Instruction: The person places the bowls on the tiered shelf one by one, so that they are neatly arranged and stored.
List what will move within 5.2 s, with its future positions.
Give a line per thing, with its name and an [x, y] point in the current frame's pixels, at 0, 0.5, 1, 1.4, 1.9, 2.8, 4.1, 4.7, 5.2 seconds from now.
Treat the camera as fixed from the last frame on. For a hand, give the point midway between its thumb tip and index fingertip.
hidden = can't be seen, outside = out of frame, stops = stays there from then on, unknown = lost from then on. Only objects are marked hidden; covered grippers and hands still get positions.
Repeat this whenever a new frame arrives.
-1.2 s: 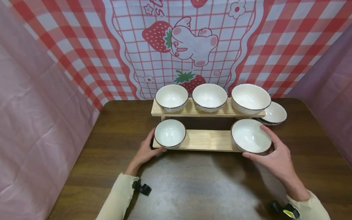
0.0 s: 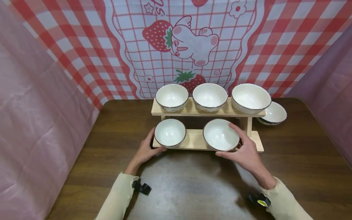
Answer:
white bowl with thin brown rim: [221, 136] [214, 136] [211, 136] stops
right hand: [225, 137] [218, 138] [215, 137] [214, 136] [215, 135] [232, 135] [275, 125] [279, 120] [278, 117]

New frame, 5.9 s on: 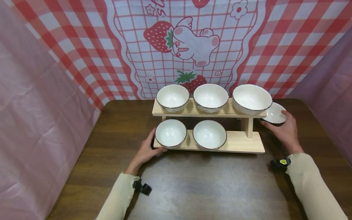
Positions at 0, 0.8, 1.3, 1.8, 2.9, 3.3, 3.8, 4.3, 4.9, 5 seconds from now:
white bowl with dark patterned outside: [273, 114] [272, 114] [274, 114] [278, 116] [282, 125] [284, 130] [285, 135] [280, 138] [268, 138] [266, 138]
right hand: [276, 116] [274, 115] [275, 114] [281, 117] [286, 126] [288, 131] [289, 136] [285, 139] [272, 140] [270, 140]

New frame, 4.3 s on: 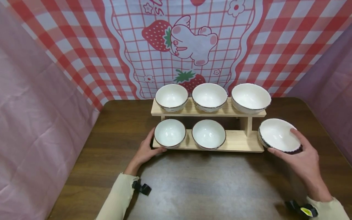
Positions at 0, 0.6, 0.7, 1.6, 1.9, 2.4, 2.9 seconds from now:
white bowl with dark patterned outside: [279, 136] [267, 137] [266, 137] [252, 135] stops
right hand: [284, 138] [272, 139] [270, 139] [256, 137] [255, 137] [255, 138] [258, 137]

